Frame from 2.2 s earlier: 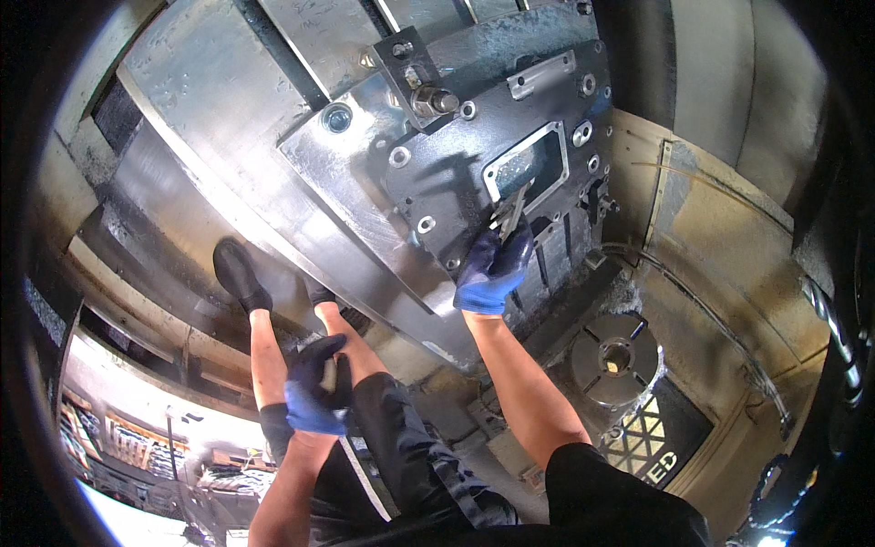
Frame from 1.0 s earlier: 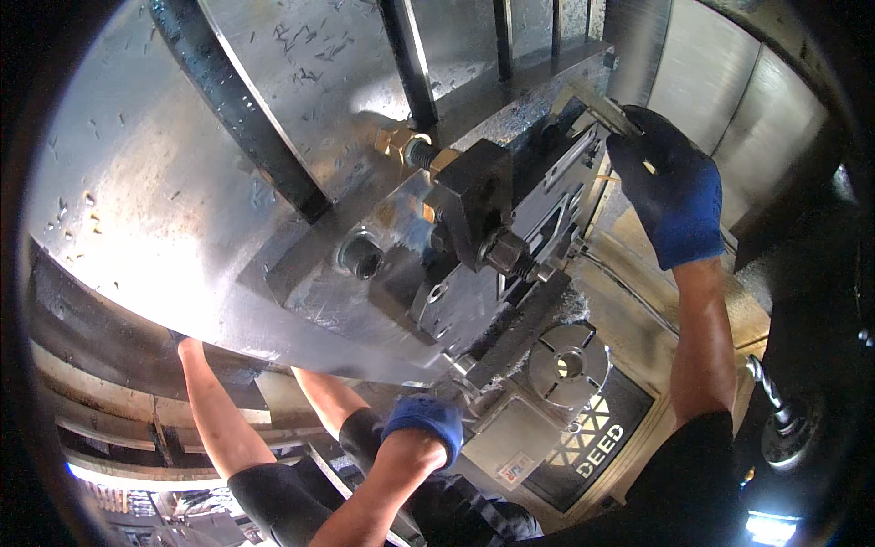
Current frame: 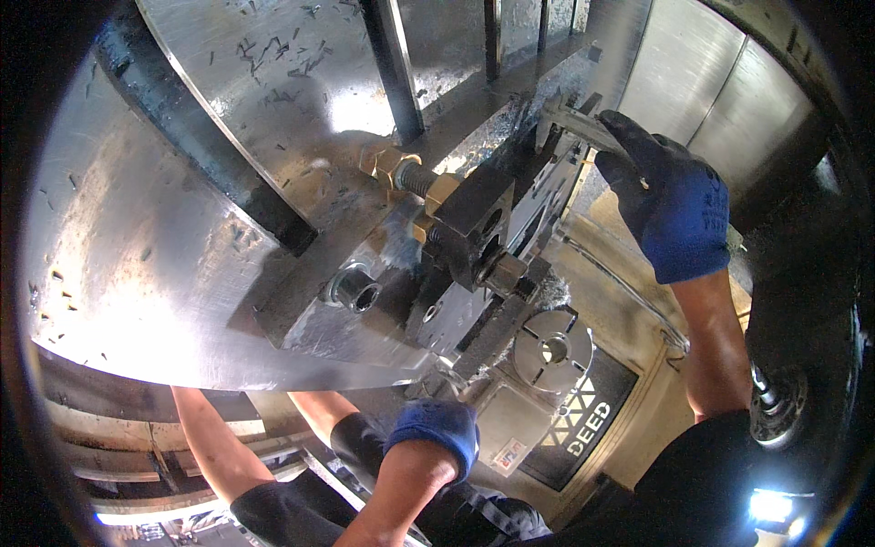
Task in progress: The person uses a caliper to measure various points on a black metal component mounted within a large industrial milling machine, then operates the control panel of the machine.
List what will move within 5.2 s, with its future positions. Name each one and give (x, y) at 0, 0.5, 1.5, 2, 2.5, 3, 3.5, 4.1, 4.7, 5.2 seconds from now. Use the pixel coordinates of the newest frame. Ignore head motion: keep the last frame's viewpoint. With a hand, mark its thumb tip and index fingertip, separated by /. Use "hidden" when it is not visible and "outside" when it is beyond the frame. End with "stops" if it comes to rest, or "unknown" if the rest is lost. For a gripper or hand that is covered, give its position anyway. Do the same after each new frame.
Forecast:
left hand: (472, 430)/(460, 430) (472, 427)/(463, 429) (478, 424)/(469, 425) (477, 420)/(469, 420) (480, 417)/(469, 418) (481, 414)/(468, 417) (479, 421)/(469, 421) (482, 416)/(472, 419) (465, 374)/(455, 353) (463, 369)/(455, 355)
right hand: (609, 161)/(614, 122) (607, 158)/(612, 124) (635, 180)/(636, 147) (614, 166)/(634, 151) (612, 166)/(631, 156) (614, 169)/(631, 153) (616, 174)/(631, 150) (617, 167)/(628, 132) (616, 166)/(608, 116) (616, 163)/(608, 117)

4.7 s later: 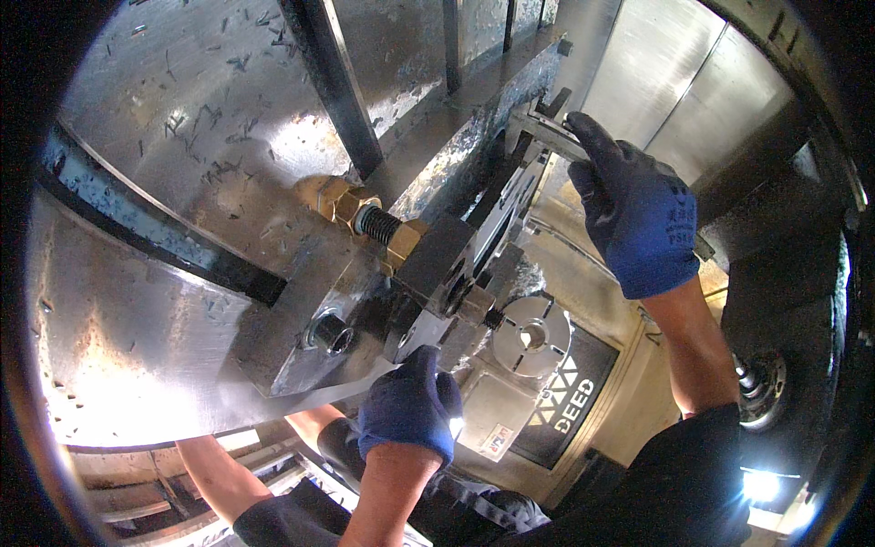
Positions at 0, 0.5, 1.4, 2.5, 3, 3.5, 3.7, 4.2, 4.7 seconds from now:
left hand: (443, 378)/(432, 358) (440, 374)/(432, 360) (441, 375)/(433, 362) (439, 376)/(433, 366) (439, 378)/(432, 367) (440, 381)/(434, 372) (440, 380)/(435, 371) (437, 380)/(432, 370) (439, 395)/(432, 399)
right hand: (584, 168)/(576, 117) (584, 166)/(576, 118) (585, 164)/(581, 126) (584, 167)/(577, 125) (587, 165)/(583, 130) (593, 166)/(583, 127) (585, 163)/(581, 128) (583, 164)/(576, 121) (558, 188)/(569, 148)

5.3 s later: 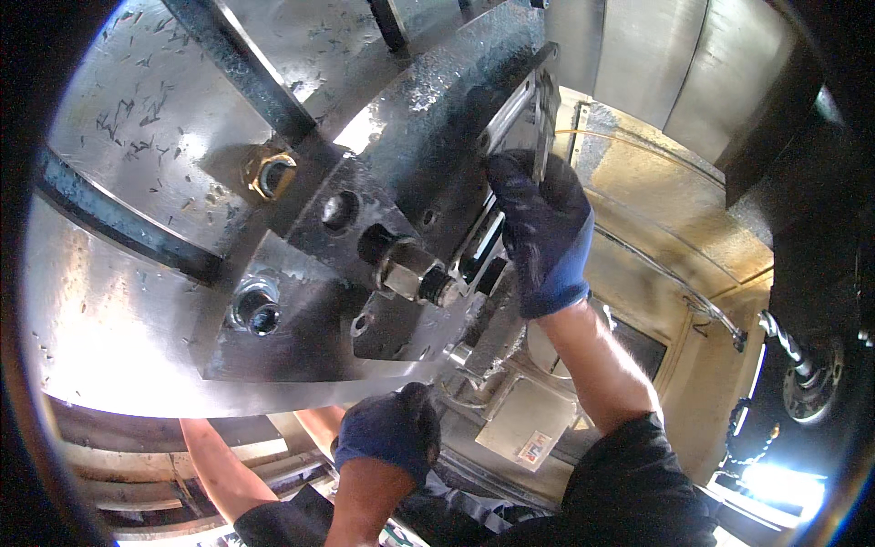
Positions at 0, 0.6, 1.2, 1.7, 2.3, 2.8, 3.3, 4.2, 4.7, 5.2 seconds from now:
steel vernier caliper: (544, 130) (547, 179) (514, 275) (523, 240) (539, 229) (506, 268) (515, 267) (507, 269) (498, 265) (501, 243)
right hand: (503, 170)/(502, 161) (506, 205)/(504, 205) (515, 309)/(522, 282) (545, 267)/(550, 229) (524, 262)/(532, 235) (513, 268)/(487, 235) (523, 266)/(499, 236) (522, 263)/(494, 235) (503, 268)/(485, 233) (507, 265)/(507, 233)

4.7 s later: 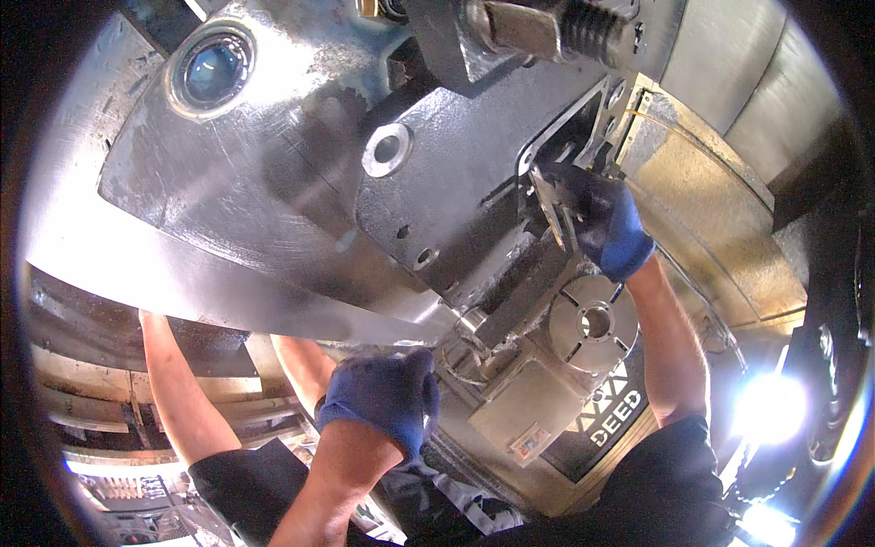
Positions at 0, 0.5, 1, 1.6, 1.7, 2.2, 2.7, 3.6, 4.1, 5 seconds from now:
steel vernier caliper: (554, 211) (562, 185) (518, 288) (462, 348) (513, 339) (613, 336) (615, 306) (610, 303) stops
left hand: (428, 385)/(426, 376) (414, 388)/(412, 381) (425, 390)/(421, 374) (452, 422)/(453, 378) (445, 420)/(452, 385) (433, 416)/(430, 395) (425, 415)/(429, 396) (427, 410)/(428, 391) (435, 409)/(431, 387) (438, 408)/(431, 385)
right hand: (559, 215)/(545, 170) (563, 214)/(571, 174) (523, 319)/(534, 282) (482, 371)/(476, 328) (512, 357)/(511, 320) (659, 353)/(654, 331) (664, 343)/(668, 307) unknown

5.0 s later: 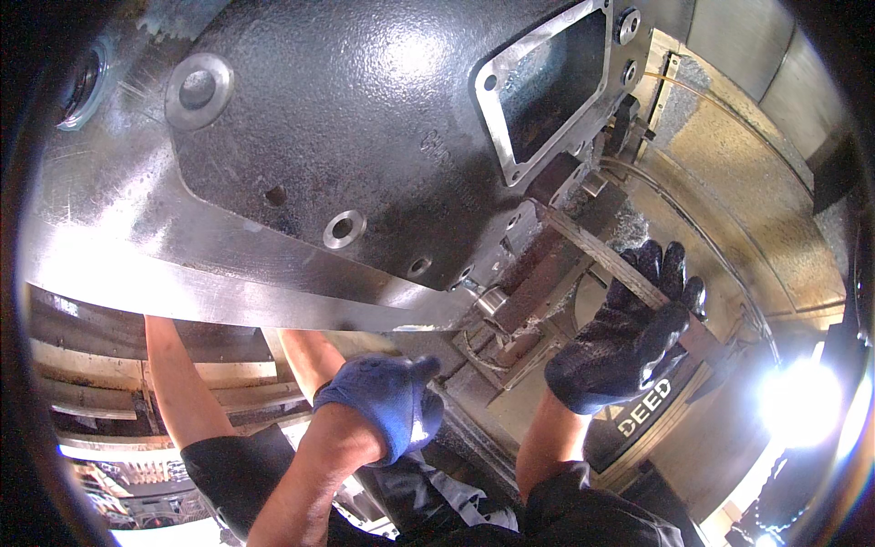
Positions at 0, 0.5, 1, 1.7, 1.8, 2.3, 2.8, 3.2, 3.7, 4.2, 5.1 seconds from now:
steel vernier caliper: (636, 283) (636, 281) (635, 280) (633, 280) (632, 280) (630, 290) (442, 308) (407, 328) (370, 349) (368, 351) (399, 351)
left hand: (433, 404)/(428, 378) (434, 403)/(429, 380) (434, 402)/(426, 379) (434, 404)/(428, 383) (436, 403)/(428, 381) (432, 405)/(423, 381) (424, 411)/(424, 386) (418, 412)/(410, 398) (423, 410)/(419, 395) stops
right hand: (682, 323)/(692, 272) (686, 340)/(693, 273) (688, 341)/(691, 271) (684, 349)/(692, 276) (685, 346)/(693, 275) (675, 343)/(680, 287) (467, 343)/(481, 279) (435, 356)/(442, 290) (404, 372)/(398, 317) (403, 371)/(393, 319) (416, 392)/(420, 320)

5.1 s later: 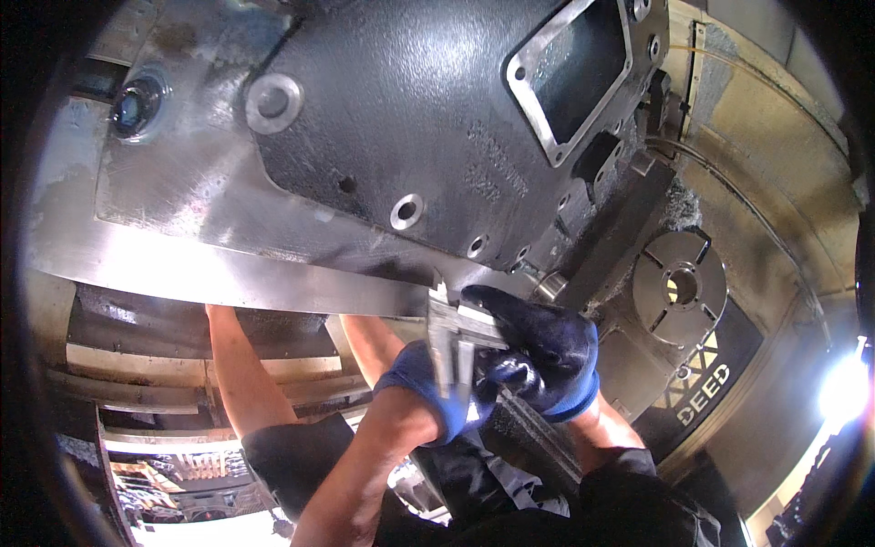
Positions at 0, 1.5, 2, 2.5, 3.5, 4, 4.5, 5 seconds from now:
steel vernier caliper: (462, 328) (545, 187) (563, 174) (565, 178) (562, 186) (559, 195) outside hidden
left hand: (488, 395)/(484, 371) (489, 364)/(482, 330) (487, 363)/(478, 339) (432, 287)/(410, 250) (398, 243)/(369, 213) (398, 241)/(361, 185) (380, 201)/(346, 142) (394, 204)/(360, 152)
right hand: (478, 367)/(481, 299) (509, 196)/(548, 163) (522, 186)/(553, 157) (519, 185)/(550, 158) (502, 197)/(531, 177) (524, 203)/(529, 173) (733, 23)/outside unknown

